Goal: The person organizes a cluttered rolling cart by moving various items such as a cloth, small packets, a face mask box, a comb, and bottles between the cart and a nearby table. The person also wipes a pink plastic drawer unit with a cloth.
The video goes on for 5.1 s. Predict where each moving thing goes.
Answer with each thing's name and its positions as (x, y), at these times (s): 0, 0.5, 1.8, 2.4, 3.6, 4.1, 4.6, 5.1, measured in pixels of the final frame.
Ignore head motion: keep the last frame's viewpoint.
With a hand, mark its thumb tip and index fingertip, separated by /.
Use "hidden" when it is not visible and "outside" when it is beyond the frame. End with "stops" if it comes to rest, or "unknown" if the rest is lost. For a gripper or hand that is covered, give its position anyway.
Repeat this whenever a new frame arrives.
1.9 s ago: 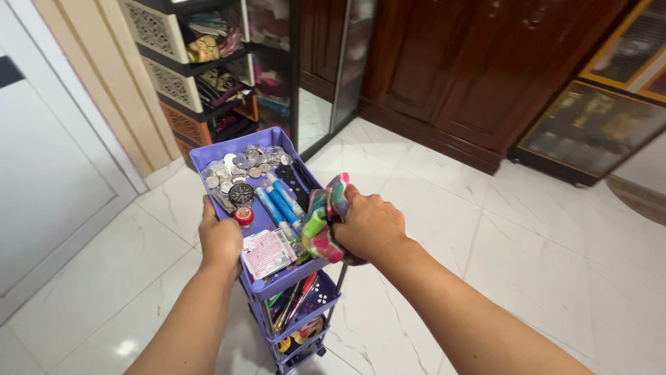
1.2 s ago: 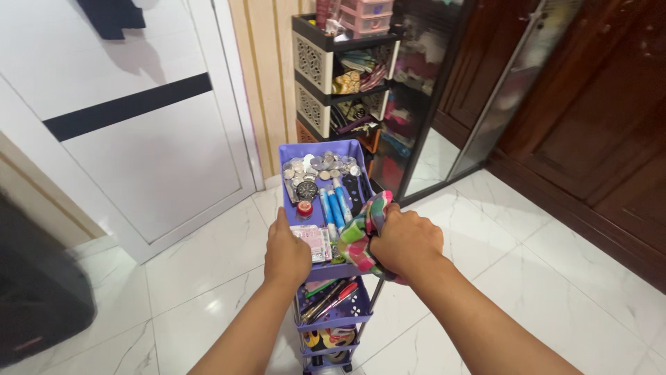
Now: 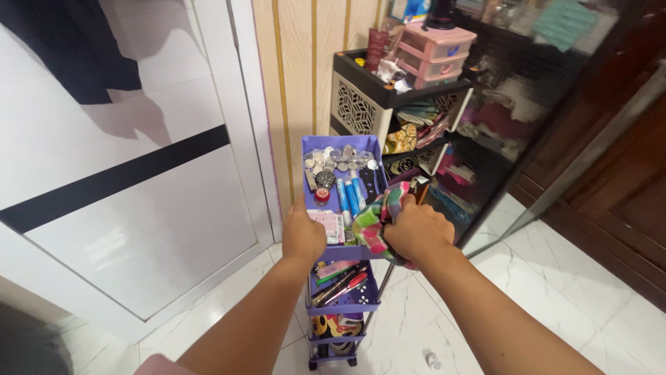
purple rolling cart: (340, 245) (344, 199) (331, 138) (318, 129) (330, 156) stops
colorful plaid cloth: (381, 220) (376, 172) (379, 110) (353, 102) (352, 96) (330, 139) (303, 177) (198, 237)
left hand: (309, 221)/(300, 191) (309, 176)/(307, 158) (325, 134)/(313, 115) (329, 126)/(310, 110) (334, 99)/(335, 105) (307, 146)/(302, 126) (274, 197)/(285, 176) (177, 247)/(185, 233)
right hand: (385, 227)/(408, 206) (379, 178)/(394, 163) (380, 127)/(395, 120) (357, 118)/(367, 107) (372, 95)/(364, 95) (345, 145)/(343, 152) (308, 172)/(306, 183) (207, 222)/(210, 233)

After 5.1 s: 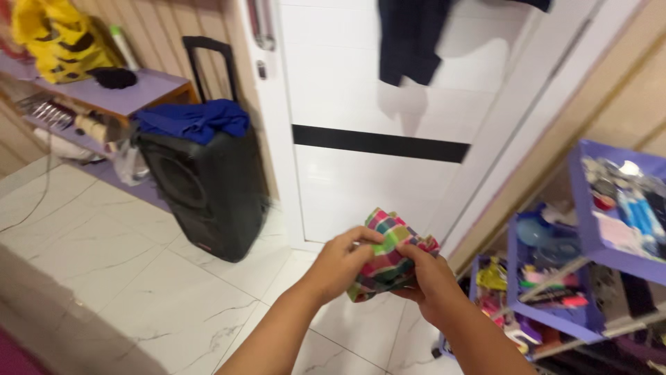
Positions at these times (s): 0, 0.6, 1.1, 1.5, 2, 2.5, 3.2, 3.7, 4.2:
colorful plaid cloth: (389, 255) (139, 182) (14, 164) (17, 110) (77, 70) (106, 51) (106, 51) hidden hidden
left hand: (370, 251)/(383, 243) (138, 176)/(142, 180) (10, 160)/(10, 176) (2, 107)/(4, 129) (40, 59)/(47, 79) (88, 63)/(98, 71) (163, 73)/(179, 80) (222, 141)/(246, 152) (346, 185)/(365, 198)
right hand: (403, 244)/(397, 250) (161, 174)/(156, 179) (48, 161)/(50, 181) (49, 116)/(53, 131) (105, 78)/(106, 86) (125, 75)/(123, 82) (167, 84)/(174, 85) (235, 171)/(244, 172) (353, 235)/(359, 230)

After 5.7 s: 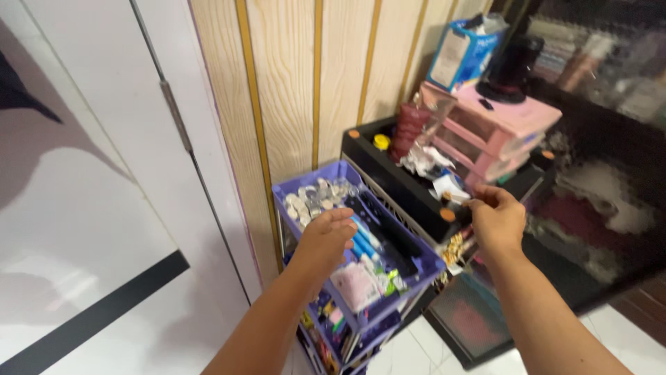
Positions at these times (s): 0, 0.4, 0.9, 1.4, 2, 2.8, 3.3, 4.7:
white paper scraps with blister pack: (451, 189) (442, 175) (459, 152) (440, 144) stops
left hand: (355, 226)/(353, 212) (386, 180)/(386, 170) (467, 152)/(465, 153) (434, 146)/(431, 138) (434, 145)/(430, 128) (437, 147)/(433, 145) (429, 142)/(426, 139) (429, 141)/(427, 138)
right hand: (473, 201)/(478, 189) (456, 184)/(460, 173) (458, 146)/(458, 128) (448, 170)/(451, 168) (443, 181)/(438, 168) (466, 152)/(461, 148) (443, 189)/(441, 178) (447, 189)/(433, 175)

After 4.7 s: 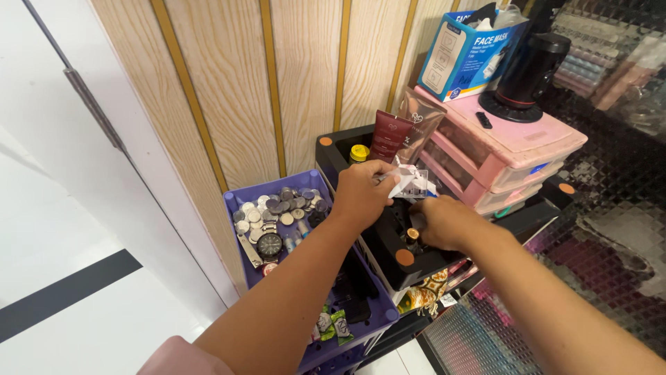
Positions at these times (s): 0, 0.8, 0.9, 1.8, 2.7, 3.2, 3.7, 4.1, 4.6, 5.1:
white paper scraps with blister pack: (410, 181) (390, 171) (375, 167) (355, 183) (359, 185) (357, 194) (361, 186) (357, 198) (319, 202) (322, 208)
small white paper slip: (416, 220) (418, 217) (416, 214) (413, 214) (393, 192) (378, 175) (346, 234) (340, 289) (335, 283) (322, 285)
left hand: (397, 176)/(398, 171) (385, 166)/(386, 159) (369, 168)/(371, 165) (345, 183)/(350, 179) (351, 185)/(356, 183) (354, 191)/(357, 192) (360, 186)/(362, 185) (352, 197)/(353, 191) (317, 209)/(316, 192) (314, 211)/(317, 203)
right hand: (423, 234)/(410, 214) (424, 232)/(417, 218) (424, 234)/(414, 205) (418, 222)/(419, 216) (416, 222)/(416, 218) (389, 194)/(392, 186) (375, 213)/(374, 204) (365, 215)/(371, 193) (337, 282)/(336, 276) (338, 301)/(320, 277)

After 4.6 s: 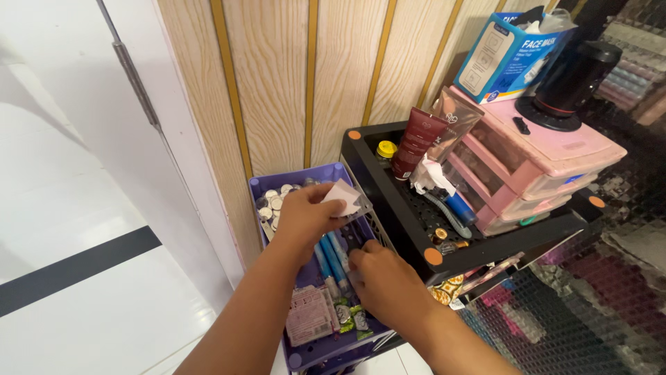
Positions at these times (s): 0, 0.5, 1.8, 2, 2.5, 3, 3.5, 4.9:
white paper scraps with blister pack: (342, 198) (345, 204) (347, 273) (390, 352) outside outside outside outside
small white paper slip: (355, 279) (341, 280) hidden hidden hidden hidden hidden hidden
left hand: (341, 204)/(339, 188) (337, 206)/(340, 198) (349, 248)/(369, 257) (394, 323)/(415, 322) outside outside outside outside
right hand: (356, 279)/(354, 273) (355, 298)/(338, 272) (341, 297)/(340, 281) outside/(384, 364) outside outside outside outside

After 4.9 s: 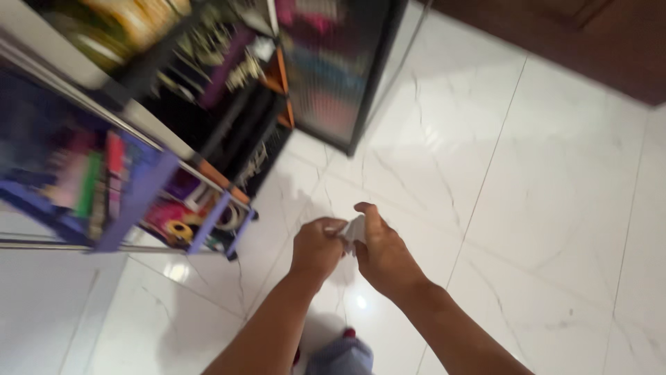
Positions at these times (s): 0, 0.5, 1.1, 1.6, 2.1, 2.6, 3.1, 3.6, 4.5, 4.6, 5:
white paper scraps with blister pack: (351, 231) (258, 202) hidden hidden hidden hidden hidden hidden hidden hidden hidden
left hand: (340, 242)/(347, 229) (252, 215)/(262, 189) unknown
right hand: (358, 240)/(358, 208) (277, 214)/(233, 170) unknown

